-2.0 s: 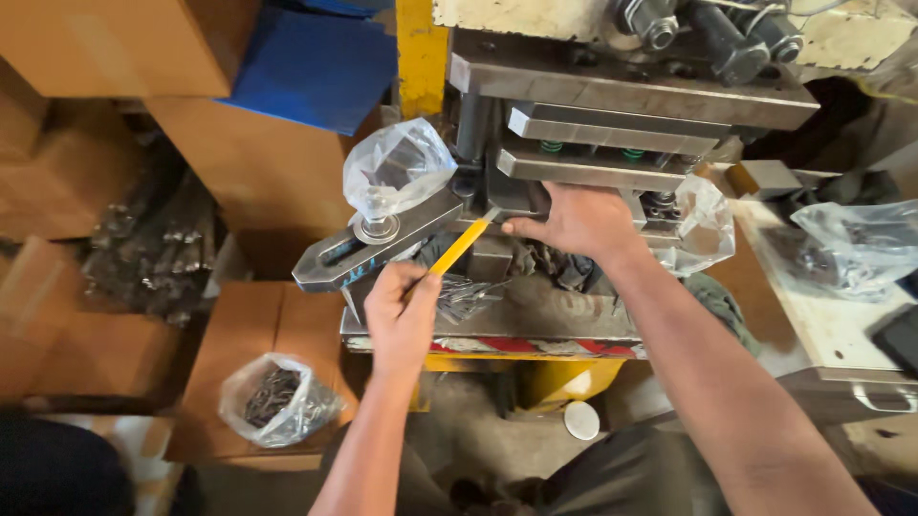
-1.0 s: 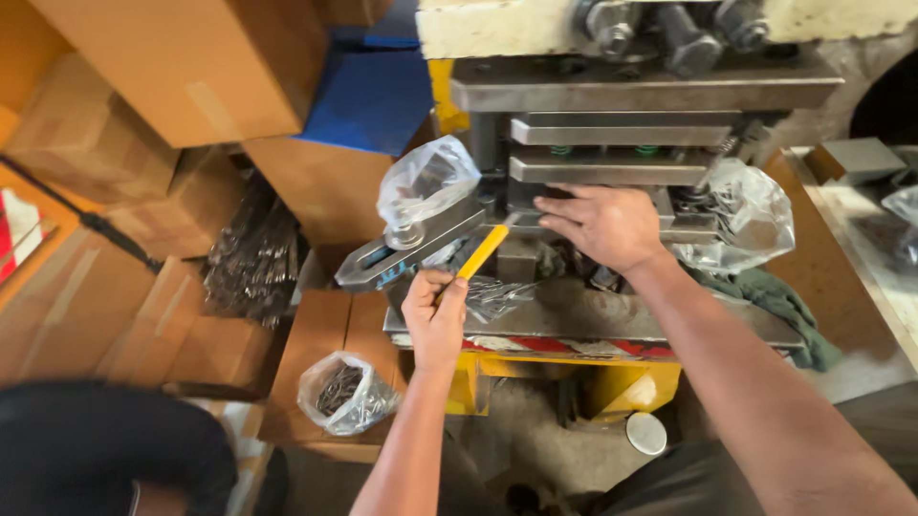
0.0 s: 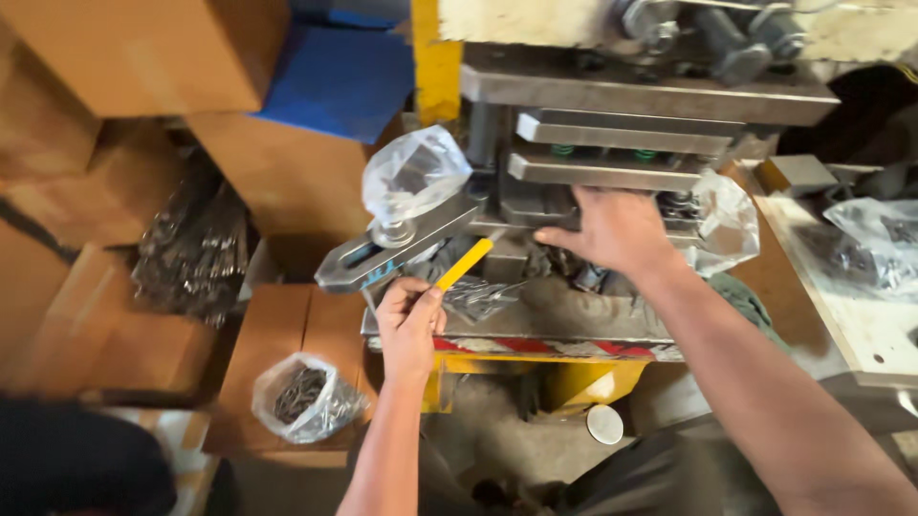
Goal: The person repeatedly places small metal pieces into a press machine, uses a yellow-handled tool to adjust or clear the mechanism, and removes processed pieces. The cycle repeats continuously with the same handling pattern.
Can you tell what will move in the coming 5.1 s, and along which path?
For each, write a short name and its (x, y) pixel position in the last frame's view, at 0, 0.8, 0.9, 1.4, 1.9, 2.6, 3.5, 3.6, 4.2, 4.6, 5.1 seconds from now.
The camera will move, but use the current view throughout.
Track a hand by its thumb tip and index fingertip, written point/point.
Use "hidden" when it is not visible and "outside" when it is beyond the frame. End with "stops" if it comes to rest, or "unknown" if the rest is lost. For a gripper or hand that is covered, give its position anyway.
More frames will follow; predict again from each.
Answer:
yellow-handled blade tool: (463, 264) (526, 202) (524, 201) (518, 205) (474, 252) (471, 273) stops
left hand: (440, 291)/(434, 291) (508, 214)/(503, 220) (504, 218)/(498, 222) (503, 224)/(497, 231) (452, 277)/(444, 283) (450, 292)/(443, 293) stops
right hand: (536, 234)/(567, 170) (526, 231)/(560, 175) (527, 231)/(561, 175) (525, 232)/(552, 171) (533, 226)/(539, 178) (547, 206)/(548, 202) (524, 219)/(536, 153) (527, 221)/(541, 154) (526, 224)/(543, 160) (533, 224)/(562, 170) (541, 290)/(539, 280)

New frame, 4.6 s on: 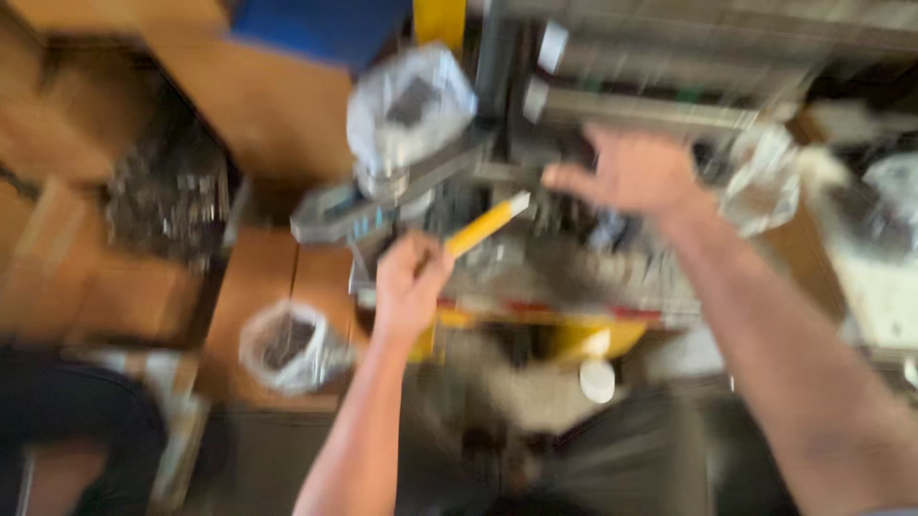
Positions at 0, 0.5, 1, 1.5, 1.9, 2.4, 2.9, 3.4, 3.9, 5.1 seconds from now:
right hand: (549, 176)/(587, 114) (551, 252)/(551, 241) (552, 304)/(563, 279) (614, 200)/(616, 196) (551, 161)/(574, 105) (537, 140)/(567, 79) (541, 143)/(572, 82) (543, 163)/(584, 79) (534, 166)/(565, 81) (600, 187)/(644, 137)

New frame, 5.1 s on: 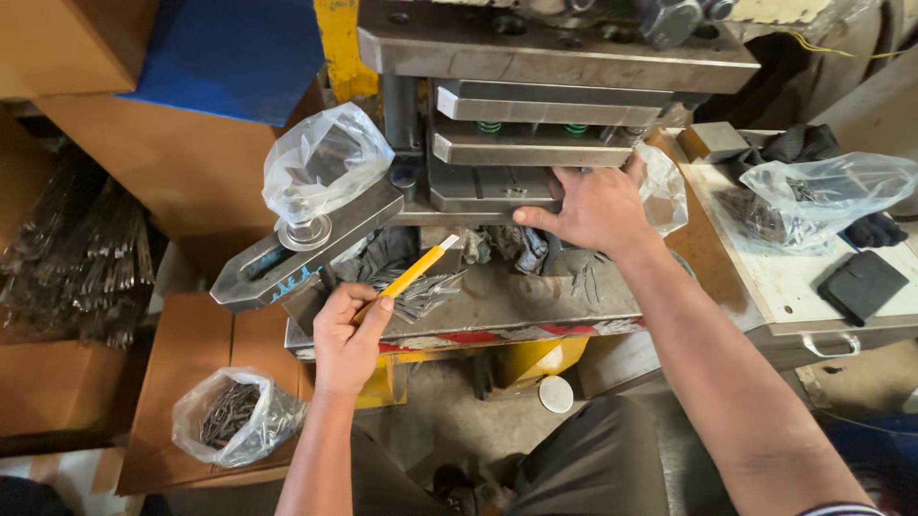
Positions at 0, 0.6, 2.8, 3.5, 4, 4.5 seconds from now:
yellow-handled blade tool: (412, 272) (409, 276) hidden (395, 270) (475, 214) (444, 192)
right hand: (518, 221)/(551, 172) (581, 237)/(592, 204) (584, 281)/(585, 277) (613, 266)/(624, 269) (619, 285)/(627, 286) (618, 287)/(626, 288)

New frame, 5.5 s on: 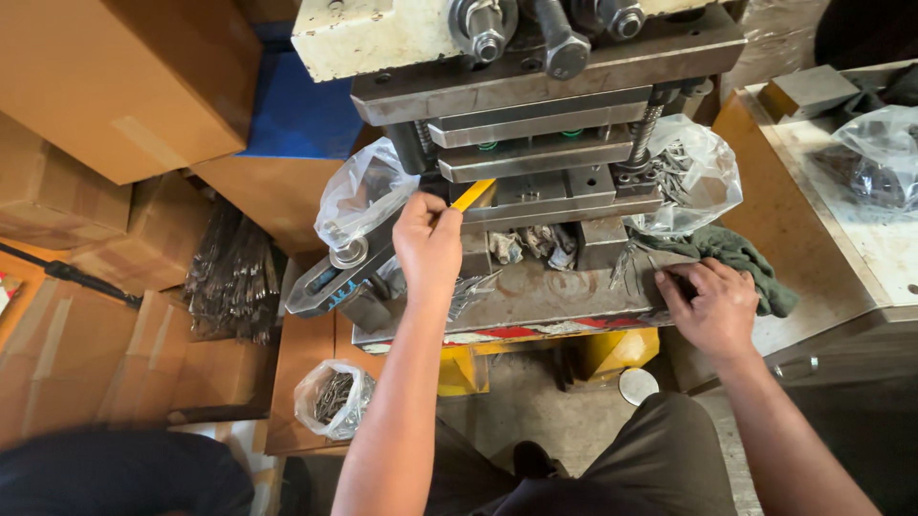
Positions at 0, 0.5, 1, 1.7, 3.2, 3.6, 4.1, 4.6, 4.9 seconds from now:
yellow-handled blade tool: (470, 196) (468, 193) (469, 198) (438, 277) stops
left hand: (453, 211)/(449, 215) (448, 203)/(442, 207) (449, 215)/(438, 219) (418, 300)/(411, 303) (426, 302)/(418, 303) stops
right hand: (660, 277)/(671, 275) (658, 273)/(668, 272) (659, 275)/(670, 275) (486, 248)/(494, 180) (462, 221)/(488, 178) (465, 219)/(481, 177) (480, 204)/(478, 197) (461, 224)/(461, 175) (475, 221)/(472, 154)

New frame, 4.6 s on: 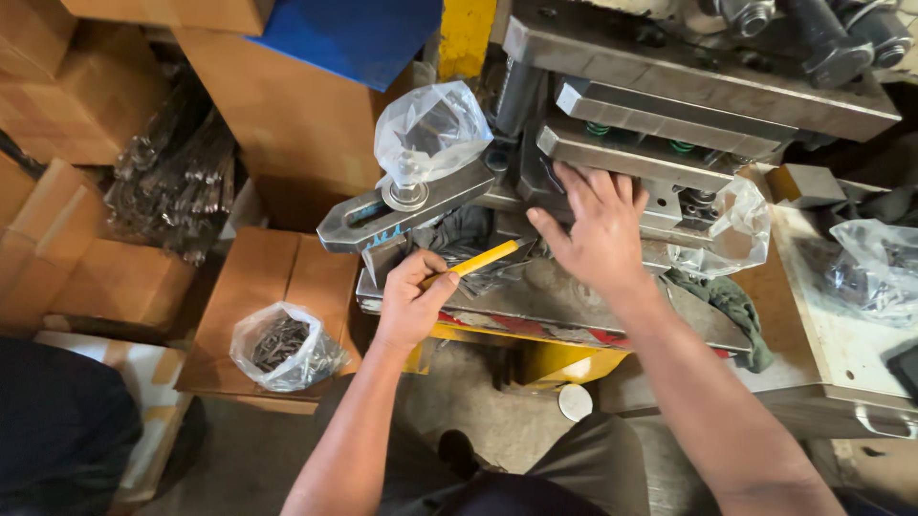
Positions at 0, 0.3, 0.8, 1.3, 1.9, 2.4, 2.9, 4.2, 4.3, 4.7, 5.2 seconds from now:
right hand: (534, 216)/(557, 167) (547, 218)/(560, 149) (547, 208)/(574, 139) (565, 231)/(575, 201) (519, 289)/(523, 275) (564, 283)/(560, 274) (541, 329)/(552, 304) (567, 286)/(564, 281) (574, 296)/(571, 289) (593, 257)/(594, 250) (569, 194)/(579, 163)

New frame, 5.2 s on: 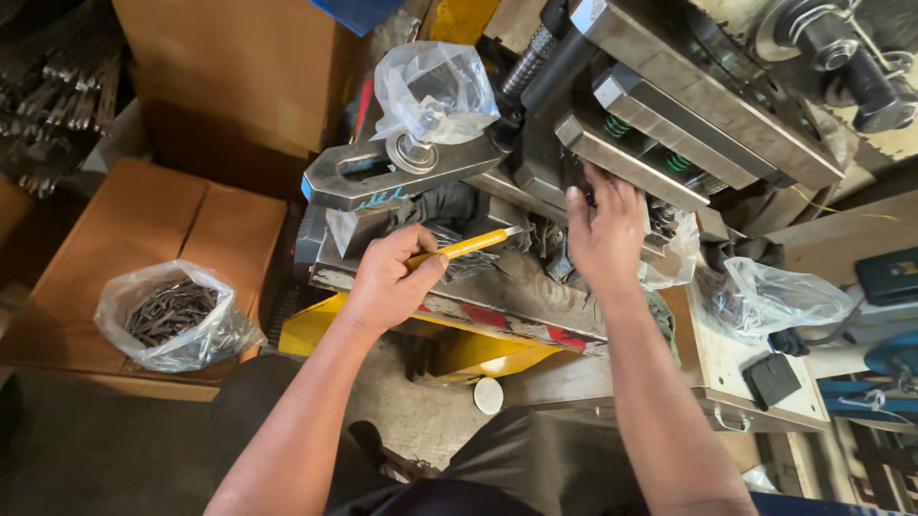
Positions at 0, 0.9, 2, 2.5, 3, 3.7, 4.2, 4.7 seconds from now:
yellow-handled blade tool: (470, 245) (465, 243) (470, 231) (483, 230) (615, 198) (606, 206) (589, 193) (594, 192)
left hand: (444, 258)/(431, 263) (443, 259)/(429, 263) (442, 246)/(432, 247) (454, 238)/(447, 238) (608, 200)/(598, 202) (594, 209)/(584, 214) (577, 195)/(570, 199) (578, 192)/(570, 192)
right hand: (573, 194)/(589, 166) (549, 175)/(574, 144) (569, 245)/(615, 189) (624, 322)/(616, 322) (622, 326)/(619, 327) (618, 326)/(616, 325) (621, 323)/(619, 323) (623, 322)/(623, 322)

